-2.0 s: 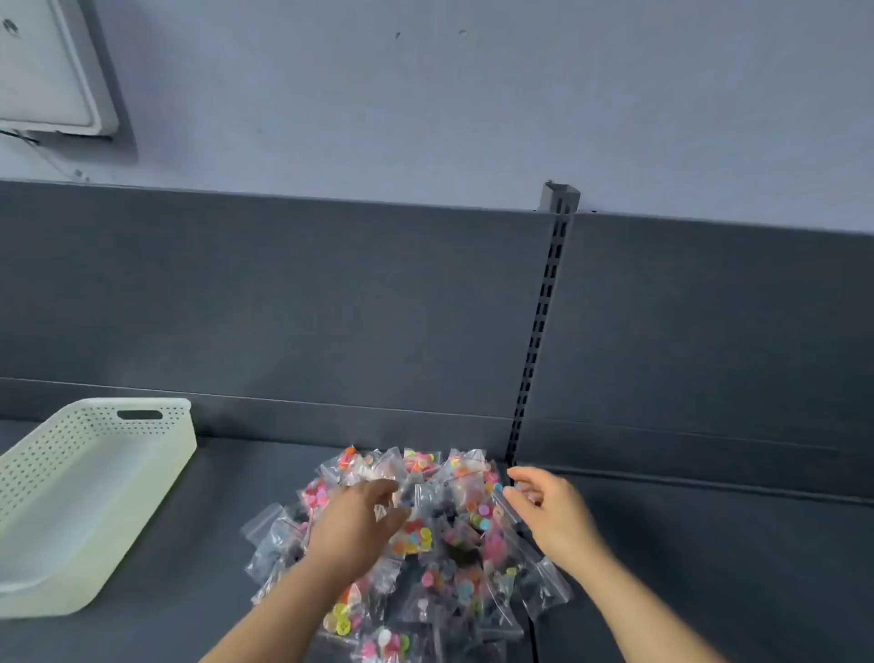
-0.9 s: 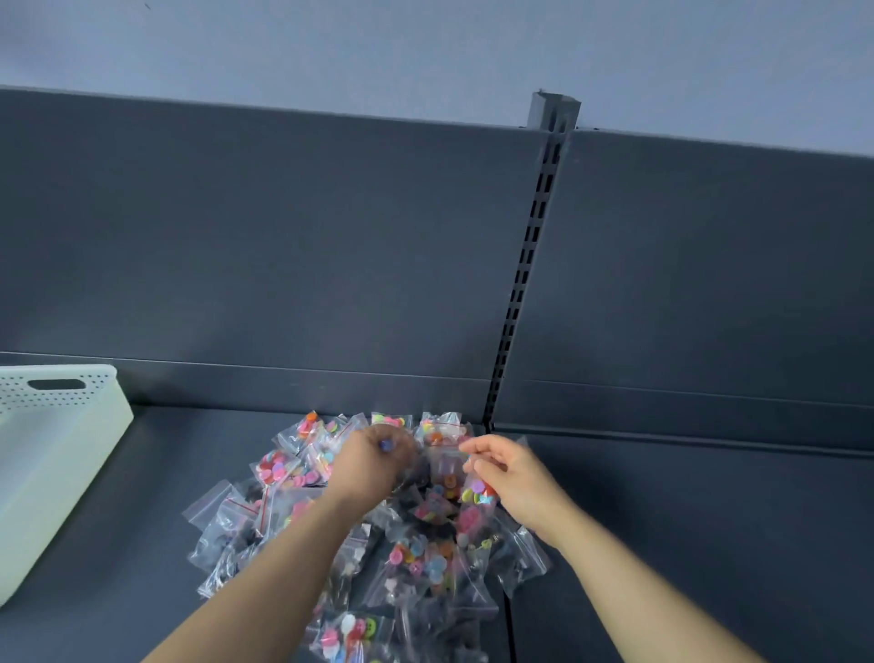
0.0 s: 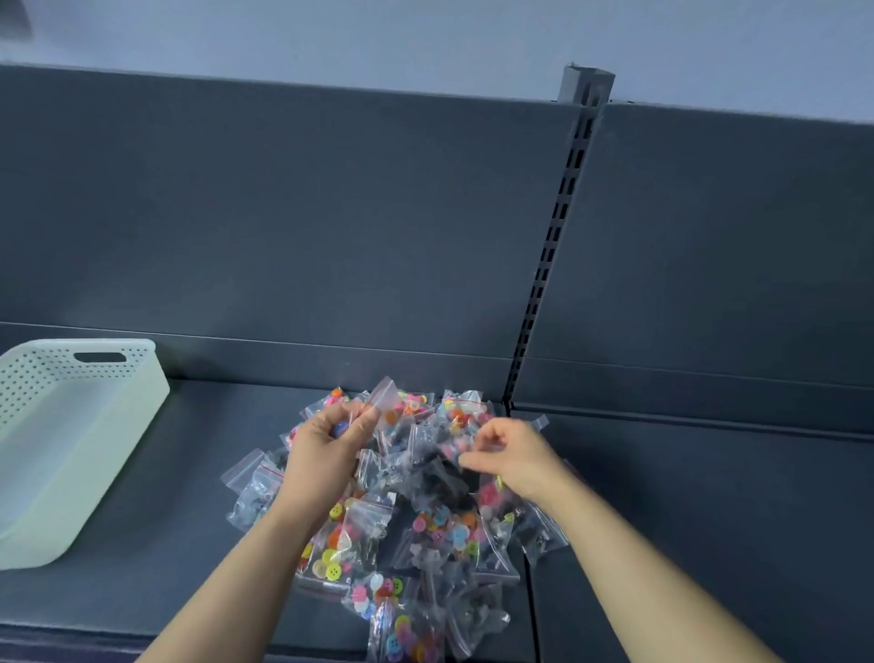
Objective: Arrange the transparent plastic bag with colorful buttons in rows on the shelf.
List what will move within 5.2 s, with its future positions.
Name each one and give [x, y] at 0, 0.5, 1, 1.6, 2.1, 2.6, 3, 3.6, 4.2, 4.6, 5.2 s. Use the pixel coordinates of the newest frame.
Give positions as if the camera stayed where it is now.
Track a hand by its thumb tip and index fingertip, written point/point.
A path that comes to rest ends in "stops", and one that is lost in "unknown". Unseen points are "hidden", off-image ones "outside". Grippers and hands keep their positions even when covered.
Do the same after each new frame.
clear bag of colorful buttons: [371, 405] [561, 470] [654, 449] [652, 446] [648, 444] [648, 444] [651, 442] [663, 430] [665, 440] stops
clear bag of colorful buttons: [462, 446] [655, 492] [749, 471] [703, 453] [694, 452] [688, 449] [690, 446] stops
clear bag of colorful buttons: hidden [712, 535] [807, 494] hidden hidden hidden hidden [763, 463] [787, 462] [746, 457] [729, 452]
left hand: [374, 409]/[373, 427] [548, 443]/[551, 462] [652, 430]/[655, 438] [672, 446]/[663, 437] [664, 452]/[656, 441] [661, 450]/[658, 443] [663, 450]/[663, 443] [700, 453]/[693, 448] [790, 486]/[788, 496] [714, 462]/[714, 435] [702, 499]/[711, 464]
right hand: [459, 461]/[474, 455] [671, 482]/[665, 490] [764, 457]/[771, 466] [707, 440]/[701, 437] [712, 455]/[693, 442] [703, 453]/[683, 436] [710, 448]/[691, 428] [750, 428]/[731, 424] [804, 456]/[802, 457] [760, 446]/[752, 428] [738, 458]/[721, 435]

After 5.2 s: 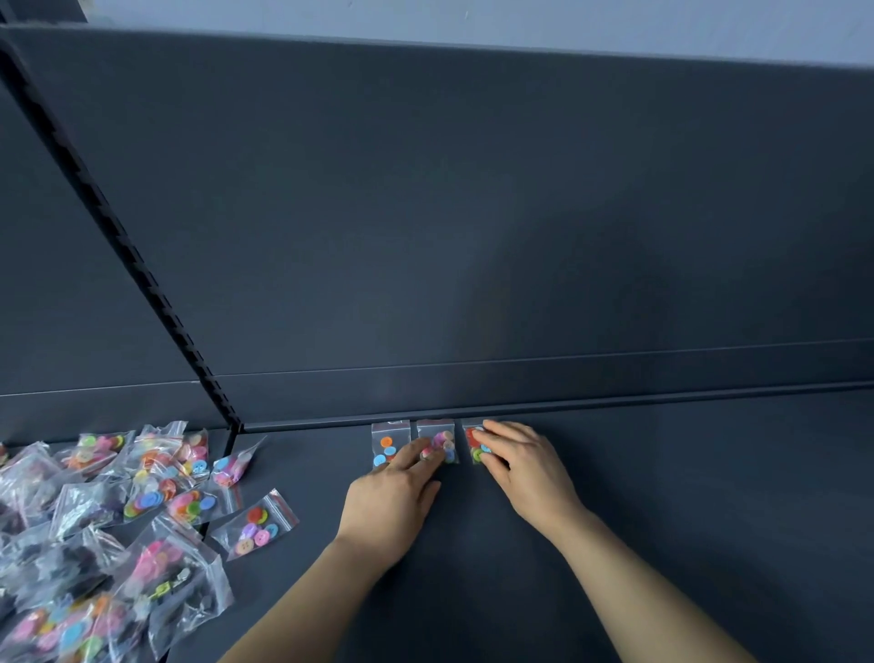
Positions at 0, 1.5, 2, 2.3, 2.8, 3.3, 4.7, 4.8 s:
left hand: [438, 503]/[448, 463] [486, 462]/[488, 448] [492, 465]/[491, 447] [498, 465]/[499, 455] [440, 468]/[440, 448] outside outside outside
right hand: [482, 449]/[473, 424] [540, 424]/[541, 399] [523, 448]/[520, 429] [527, 455]/[517, 433] [522, 416]/[511, 405] [289, 462]/[279, 457] outside outside

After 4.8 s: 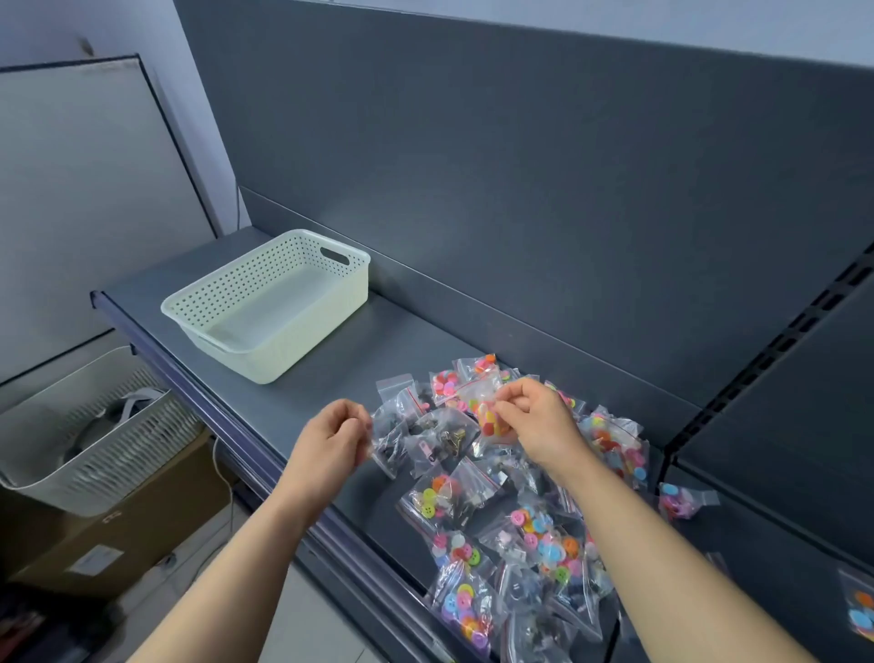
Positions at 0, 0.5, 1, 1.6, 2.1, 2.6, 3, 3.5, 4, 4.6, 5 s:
clear bag of colorful buttons: hidden hidden [488, 444] [658, 507] outside outside outside outside outside stops
clear bag of colorful buttons: [492, 418] [509, 449] [504, 470] [713, 569] outside hidden hidden hidden outside outside outside
clear bag of colorful buttons: [432, 499] [425, 464] [447, 438] [566, 457] outside outside outside outside outside outside outside
left hand: [361, 422]/[371, 429] [417, 459]/[407, 471] [479, 447]/[462, 459] [595, 464]/[580, 478] outside outside outside outside outside outside outside
right hand: [494, 407]/[495, 405] [510, 434]/[502, 417] [506, 442]/[494, 433] [682, 509]/[680, 510] outside outside outside outside outside outside outside

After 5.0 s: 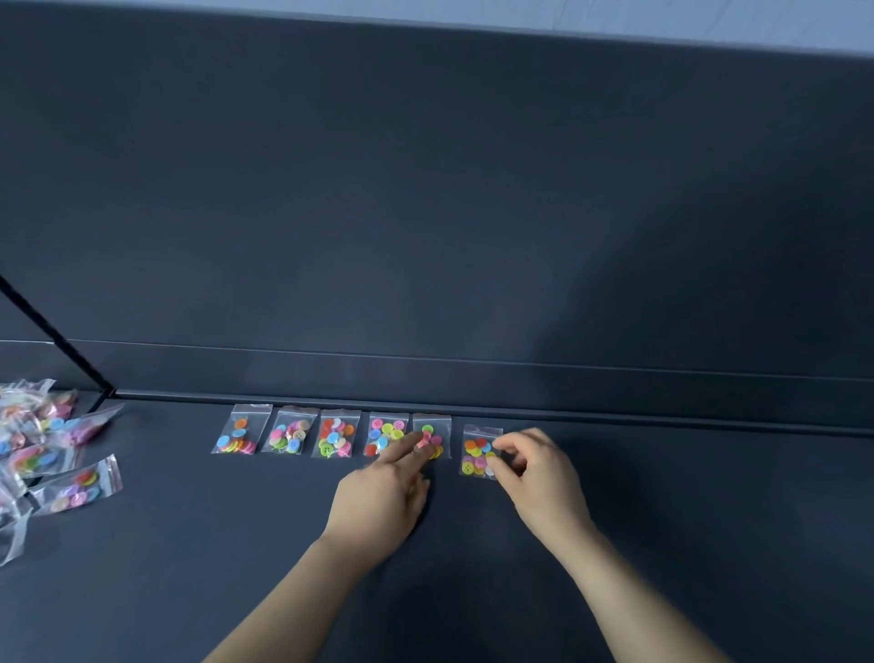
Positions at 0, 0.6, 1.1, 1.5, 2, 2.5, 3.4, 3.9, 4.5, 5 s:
clear bag of colorful buttons: [437, 457] [458, 464] [476, 470] [511, 465] [522, 462] [529, 448] stops
clear bag of colorful buttons: hidden hidden hidden hidden hidden hidden hidden [422, 487] [244, 492] [213, 495]
left hand: [425, 469]/[441, 431] [435, 470]/[436, 442] [463, 464]/[466, 440] [503, 474]/[507, 469] [510, 452]/[518, 450] [519, 461]/[517, 487] [487, 475]/[493, 443] [421, 466]/[418, 452] [255, 518]/[254, 470] [206, 526]/[218, 497]
right hand: [490, 458]/[492, 450] [474, 451]/[469, 427] [486, 454]/[481, 439] [521, 480]/[519, 471] [528, 464]/[525, 460] [538, 446]/[533, 456] [525, 463]/[515, 441] [443, 486]/[440, 481] [284, 482]/[276, 482] [243, 471]/[240, 467]

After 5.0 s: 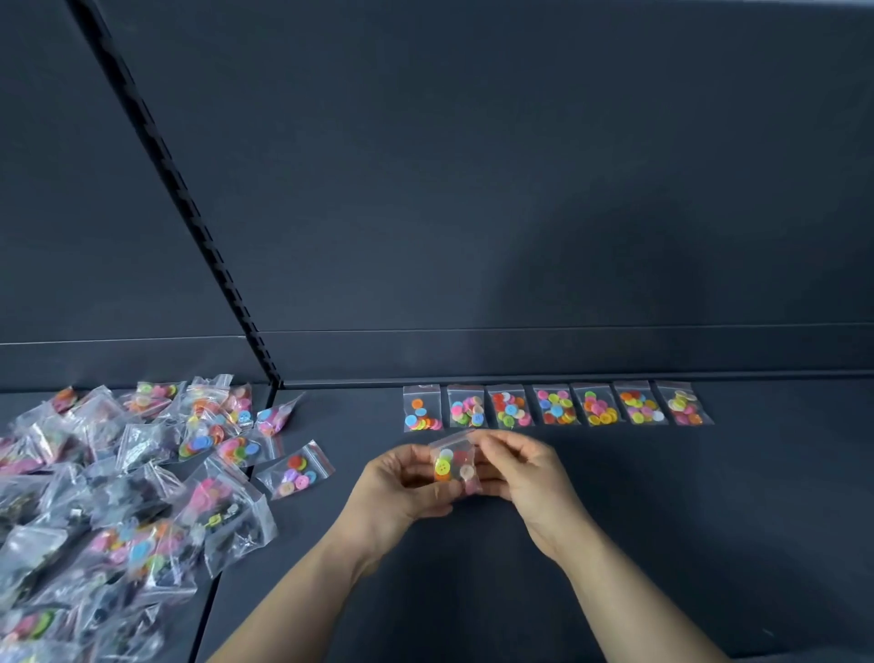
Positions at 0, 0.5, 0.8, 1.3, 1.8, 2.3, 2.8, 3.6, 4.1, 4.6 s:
clear bag of colorful buttons: [455, 463] [437, 461] [427, 461] stops
clear bag of colorful buttons: hidden hidden hidden hidden hidden hidden [214, 433] [266, 394] [377, 443] [487, 461]
clear bag of colorful buttons: [275, 417] [275, 417] [275, 417] [275, 417] [275, 417] [280, 417] [271, 409] [292, 422] [419, 508] [463, 491]
clear bag of colorful buttons: hidden hidden hidden hidden hidden hidden hidden [129, 427] [319, 463] [391, 459]
clear bag of colorful buttons: hidden hidden hidden hidden hidden [184, 393] [98, 400] [88, 400] hidden hidden
left hand: [463, 491]/[451, 467] [434, 480]/[428, 458] [422, 468]/[422, 445] [416, 466]/[416, 444] [176, 458]/[178, 449] [190, 392]/[194, 397] [103, 381]/[90, 382] [128, 413]/[115, 405] [340, 452]/[336, 461] [421, 455]/[417, 447]
right hand: [476, 440]/[465, 438] [443, 467]/[439, 463] [434, 462]/[427, 455] [445, 454]/[438, 443] [341, 400]/[338, 397] [283, 401]/[295, 400] [262, 380]/[263, 375] [274, 394]/[275, 363] [390, 461]/[378, 456] [495, 458]/[494, 464]

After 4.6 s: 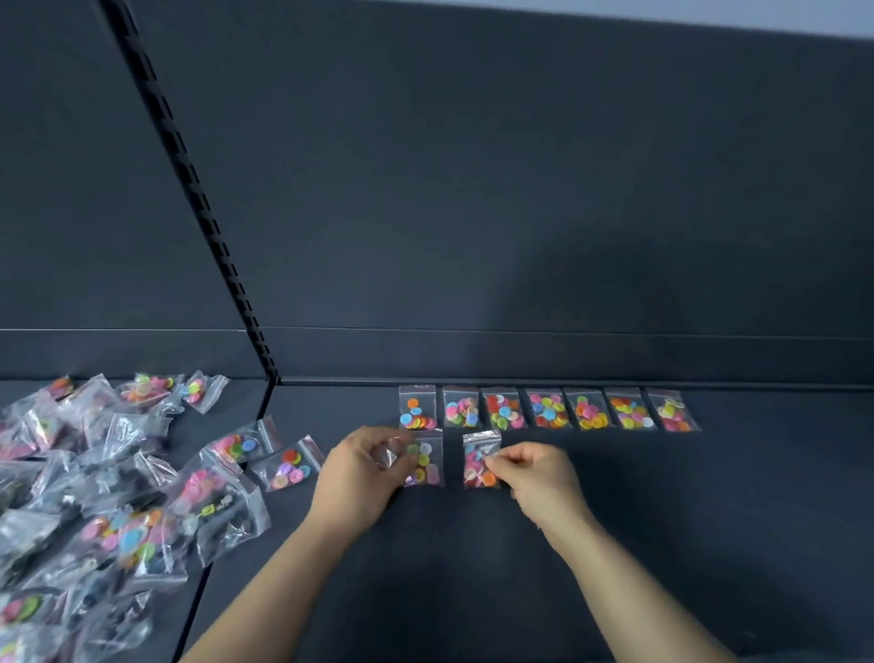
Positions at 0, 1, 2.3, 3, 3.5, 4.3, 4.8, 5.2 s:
clear bag of colorful buttons: [456, 486] [528, 463] [524, 464] [516, 459] [513, 459] [518, 457] stops
clear bag of colorful buttons: [386, 455] [393, 461] [461, 488] [462, 489] [462, 492] [526, 476] [575, 465] [570, 463]
left hand: [416, 452]/[413, 444] [428, 458]/[415, 437] [472, 493]/[481, 473] [477, 491]/[481, 474] [481, 482]/[477, 459] [514, 489]/[504, 475] [527, 479]/[534, 459] [522, 500]/[535, 467]
right hand: [488, 457]/[487, 463] [528, 435]/[509, 416] [528, 472]/[517, 446] [518, 472]/[510, 447] [515, 480]/[499, 460] [542, 466]/[533, 469] [593, 450]/[586, 455] [579, 460]/[575, 434]

